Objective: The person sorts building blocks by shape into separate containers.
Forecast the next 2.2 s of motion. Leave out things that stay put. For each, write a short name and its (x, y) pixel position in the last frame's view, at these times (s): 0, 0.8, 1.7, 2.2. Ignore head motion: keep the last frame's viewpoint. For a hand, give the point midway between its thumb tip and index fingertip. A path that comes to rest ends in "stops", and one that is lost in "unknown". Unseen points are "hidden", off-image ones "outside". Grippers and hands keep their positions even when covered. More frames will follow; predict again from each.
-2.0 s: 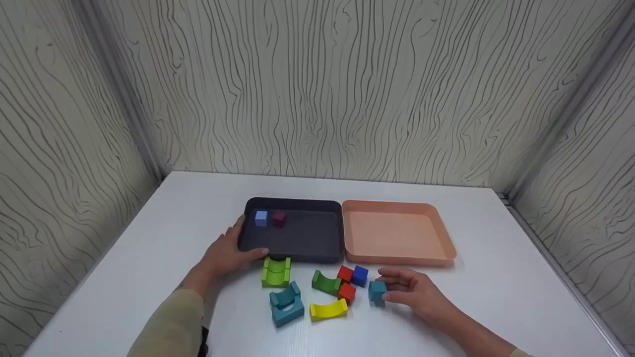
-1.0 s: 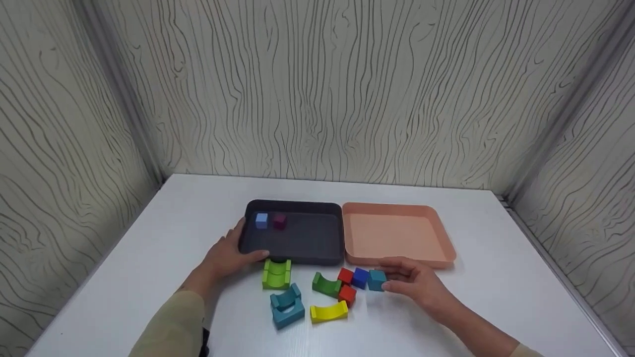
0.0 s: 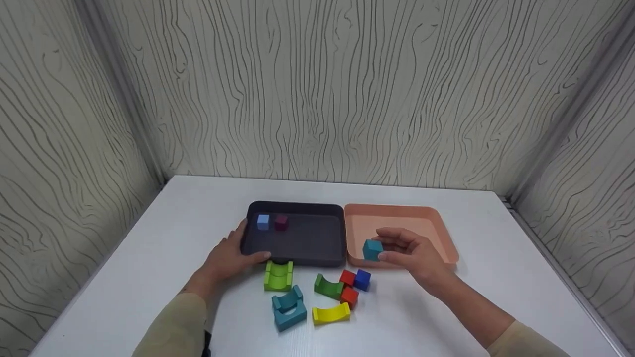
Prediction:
teal cube: (372, 250) (349, 216) (318, 205) (311, 205)
right hand: (384, 250) (361, 220) (329, 208) (322, 208)

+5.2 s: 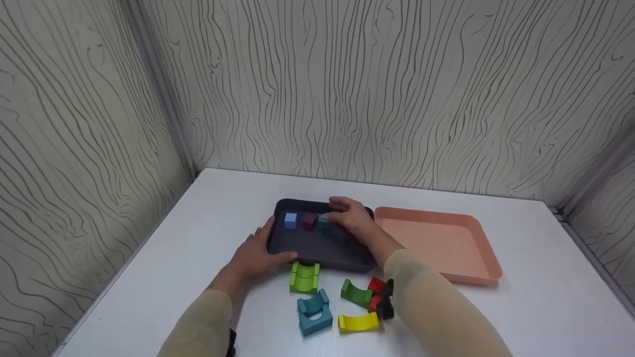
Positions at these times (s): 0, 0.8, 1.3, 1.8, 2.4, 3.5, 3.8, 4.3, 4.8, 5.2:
right hand: (334, 216) (360, 206) (380, 211) (409, 225) (429, 257) (418, 286) (415, 288) (406, 290) (403, 293) (401, 296)

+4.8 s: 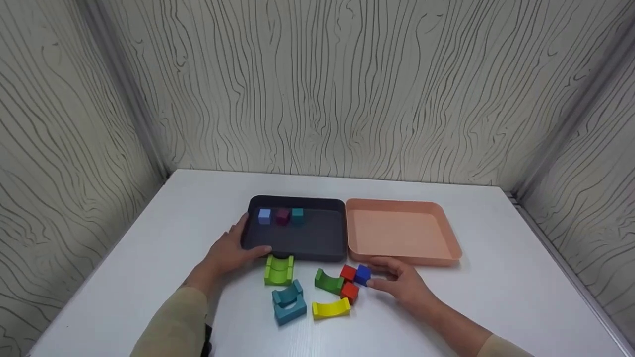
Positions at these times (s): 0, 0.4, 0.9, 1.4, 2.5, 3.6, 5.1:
dark blue cube: (363, 275) (363, 274) (363, 274) (365, 274) (372, 266) (339, 231) (273, 208)
right hand: (373, 277) (371, 281) (371, 282) (372, 281) (382, 270) (350, 238) (284, 214)

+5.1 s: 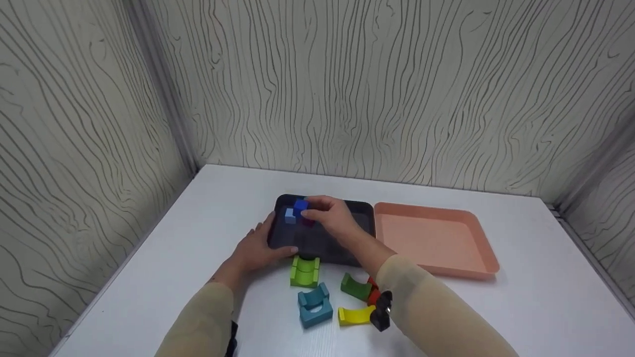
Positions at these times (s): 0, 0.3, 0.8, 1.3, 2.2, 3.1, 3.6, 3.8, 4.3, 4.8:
dark blue cube: (301, 208) (298, 217) (294, 224) (291, 226) stops
right hand: (311, 215) (309, 225) (304, 232) (302, 233) (301, 235) (311, 222) (329, 220) (339, 223) (368, 239) (390, 265)

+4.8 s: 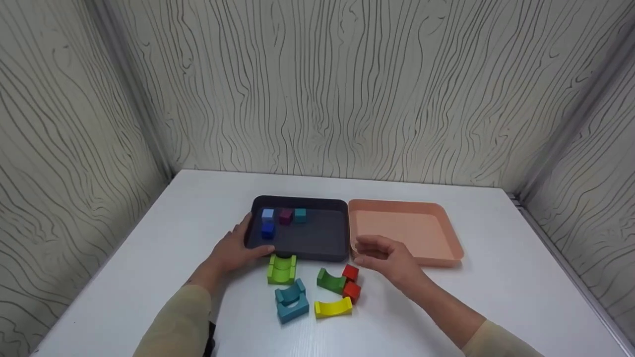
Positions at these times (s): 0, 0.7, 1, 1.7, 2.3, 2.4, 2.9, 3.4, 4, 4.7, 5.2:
red cube: (352, 292) (352, 292) (352, 292) (352, 291) (351, 290) (351, 290) (352, 290) (356, 288) (356, 279) (328, 236) (305, 222)
right hand: (363, 257) (368, 284) (366, 291) (361, 295) (359, 298) (359, 299) (360, 298) (363, 295) (365, 282) (337, 242) (314, 228)

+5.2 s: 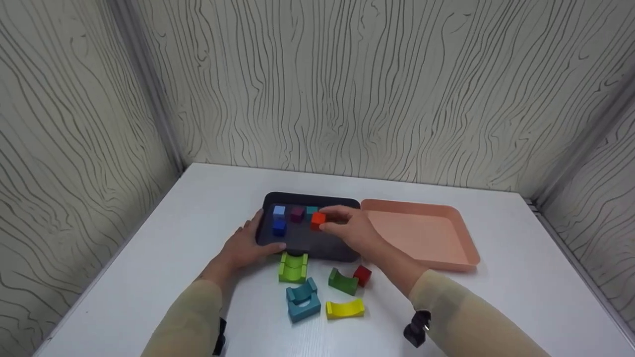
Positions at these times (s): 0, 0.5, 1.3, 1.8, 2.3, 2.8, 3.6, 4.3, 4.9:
red cube: (319, 221) (306, 215) (300, 224) (297, 228) stops
right hand: (327, 228) (315, 221) (309, 230) (307, 233) (307, 234) (311, 233) (357, 247) (380, 258) (384, 275)

